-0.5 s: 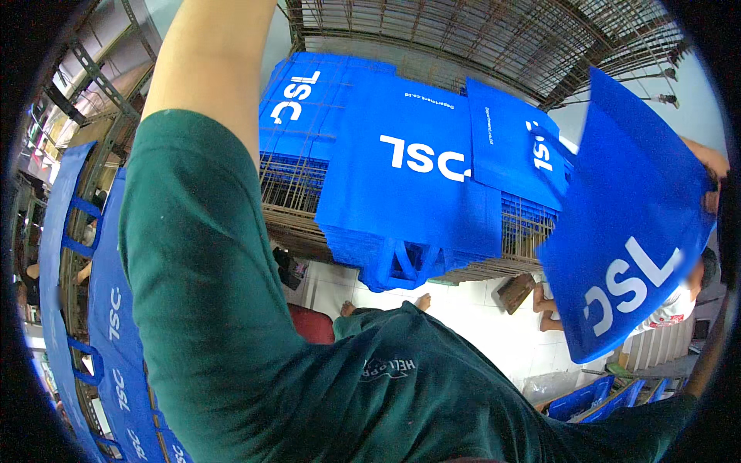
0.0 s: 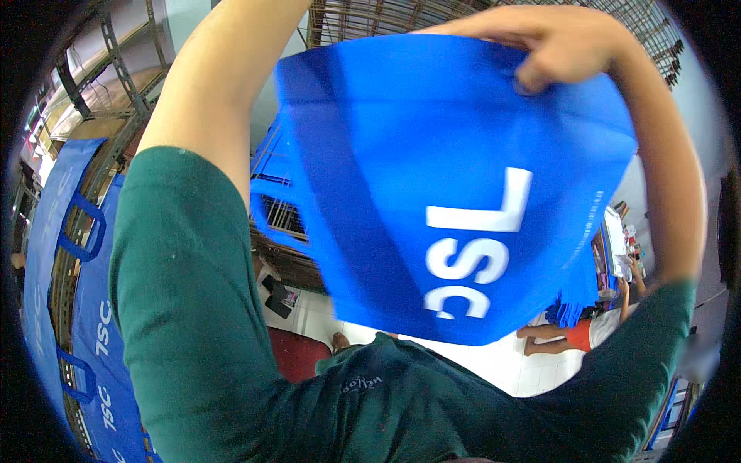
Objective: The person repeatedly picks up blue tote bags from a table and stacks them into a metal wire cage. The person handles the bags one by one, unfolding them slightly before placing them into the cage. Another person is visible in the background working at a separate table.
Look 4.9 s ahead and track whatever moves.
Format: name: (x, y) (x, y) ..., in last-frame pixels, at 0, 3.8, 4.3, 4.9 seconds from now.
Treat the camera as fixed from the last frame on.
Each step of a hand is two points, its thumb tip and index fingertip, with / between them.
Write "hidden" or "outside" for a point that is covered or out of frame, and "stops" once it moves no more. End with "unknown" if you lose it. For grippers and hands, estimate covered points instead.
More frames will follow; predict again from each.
blue DSL tote bag: (452, 191) (327, 137) (339, 130) (339, 130)
hinged wire rack shelf: hidden hidden (422, 160) (434, 205)
right hand: (534, 85)/(410, 38) (392, 136)/(395, 132) (480, 297)/(481, 294) (552, 311)/(537, 317)

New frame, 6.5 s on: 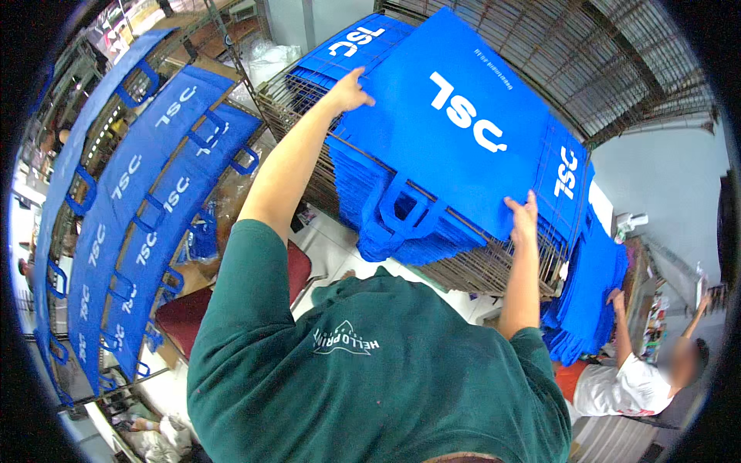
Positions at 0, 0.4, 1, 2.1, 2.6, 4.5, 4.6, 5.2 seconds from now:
blue DSL tote bag: (452, 122) (437, 136) (447, 134) stops
left hand: (378, 103)/(366, 69) (363, 116)/(363, 104) (357, 122)/(361, 106) (353, 123)/(356, 103) (347, 114)/(336, 91) (333, 144)/(331, 137) (332, 142)/(329, 136) (297, 255)/(292, 258)
right hand: (508, 203)/(525, 187) (499, 208)/(509, 200) (502, 218)/(510, 206) (497, 228)/(506, 216) (504, 226)/(520, 217) (500, 229)/(506, 225) (500, 228)/(508, 224) (534, 315)/(539, 321)

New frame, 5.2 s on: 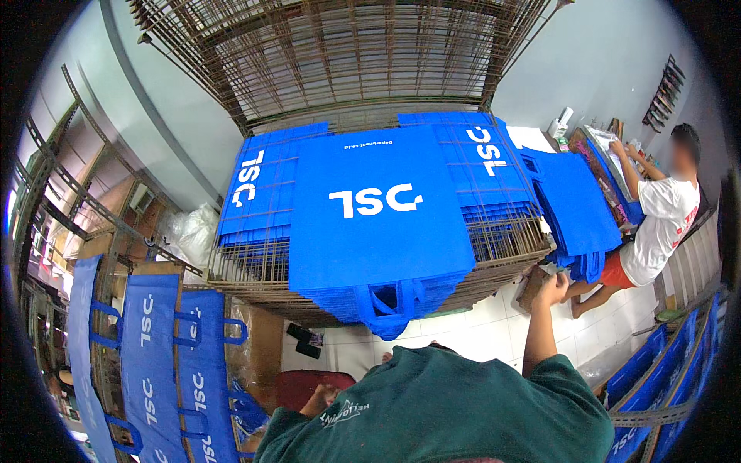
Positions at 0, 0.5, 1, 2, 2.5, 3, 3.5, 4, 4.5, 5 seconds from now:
blue DSL tote bag: hidden hidden (630, 185) (593, 197) (608, 204) (663, 183) (631, 204) (550, 124) (486, 148) (243, 175)
left hand: (336, 380)/(334, 384) (364, 351)/(361, 350) (413, 347)/(407, 349) (397, 382)/(388, 382) (516, 277)/(514, 263) (641, 146)/(652, 104) (662, 131)/(653, 131) (602, 9)/(600, 26) outside (95, 168)/(107, 168)
right hand: (550, 272)/(557, 272) (506, 328)/(511, 324) (549, 300)/(548, 299) (600, 241)/(592, 243) (633, 177)/(627, 170) (709, 184)/(700, 162) (690, 142)/(692, 120) (630, 247)/(618, 243) (592, 207)/(558, 173) (393, 101)/(360, 84)

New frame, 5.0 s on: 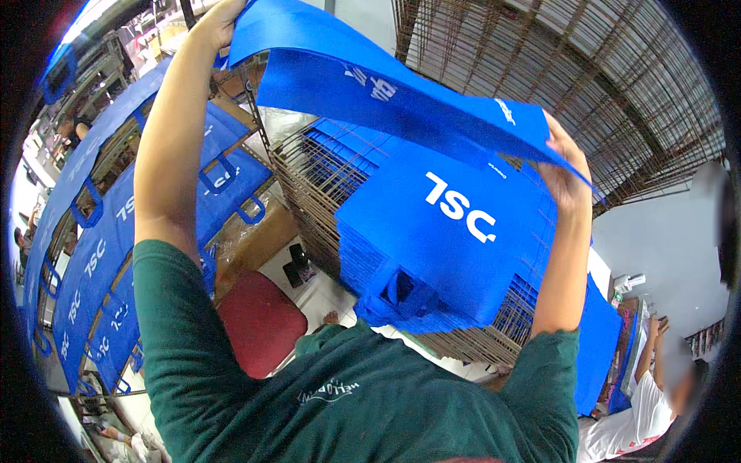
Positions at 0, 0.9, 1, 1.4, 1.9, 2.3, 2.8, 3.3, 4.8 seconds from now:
blue DSL tote bag: (388, 93) (388, 122) (389, 124) (388, 125) (391, 125) (399, 124) stops
blue DSL tote bag: hidden hidden hidden (582, 221) (582, 221) (582, 221) (582, 221) (614, 368) (649, 372)
left hand: outside (314, 98)/(315, 91) (315, 102)/(316, 96) (318, 101)/(318, 94) (321, 99)/(321, 91) (311, 96)/(300, 85) (236, 200)/(223, 197) (298, 337)/(297, 327) (578, 313)/(583, 357)
right hand: (548, 142)/(531, 109) (441, 168)/(445, 162) (439, 172)/(442, 164) (439, 173)/(440, 168) (439, 172)/(438, 165) (439, 161)/(446, 156) (604, 329)/(607, 331) (554, 410)/(547, 413) unknown

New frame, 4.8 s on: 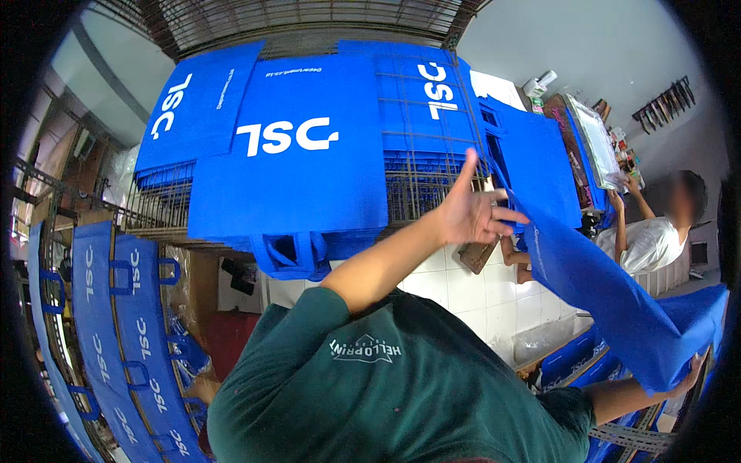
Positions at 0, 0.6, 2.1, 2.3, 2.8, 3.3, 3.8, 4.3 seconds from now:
blue DSL tote bag: (614, 301) (589, 91) (421, 95) (418, 93) (429, 92) stops
blue DSL tote bag: hidden hidden hidden hidden (616, 151) (616, 151) (597, 170) (640, 197)
hinged wire rack shelf: hidden hidden hidden hidden hidden outside outside (357, 103)
left hand: (477, 155)/(518, 198) (420, 20)/(417, 10) (331, 145)/(324, 127) (368, 164)/(363, 146) (375, 172)/(363, 141) unknown
right hand: (690, 321)/(692, 311) (686, 117)/(677, 97) (501, 124)/(503, 116) (501, 124)/(501, 115) (529, 137)/(530, 140) (588, 231)/(577, 212) (590, 221)/(590, 218) (663, 185)/(666, 182)

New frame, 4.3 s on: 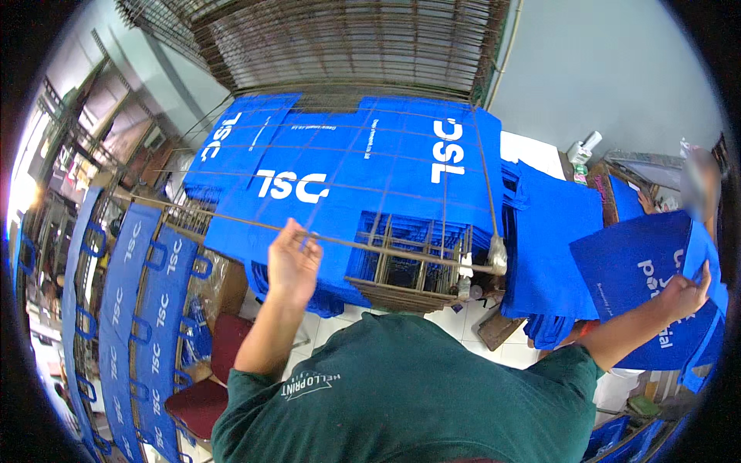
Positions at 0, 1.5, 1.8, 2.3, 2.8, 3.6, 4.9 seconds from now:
blue DSL tote bag: (648, 289) (264, 236) (260, 202) (281, 192) (287, 189) stops
left hand: (289, 217)/(296, 224) (222, 221)/(233, 177) (211, 219)/(210, 187) (223, 213)/(223, 200) (219, 217)/(217, 203) (215, 215)/(208, 204) (322, 335)/(319, 330)
right hand: (695, 267)/(700, 262) (371, 319)/(387, 298) (348, 265)/(365, 241) (360, 242)/(367, 232) (361, 247)/(368, 238) (364, 246)/(371, 235) (501, 340)/(506, 335)

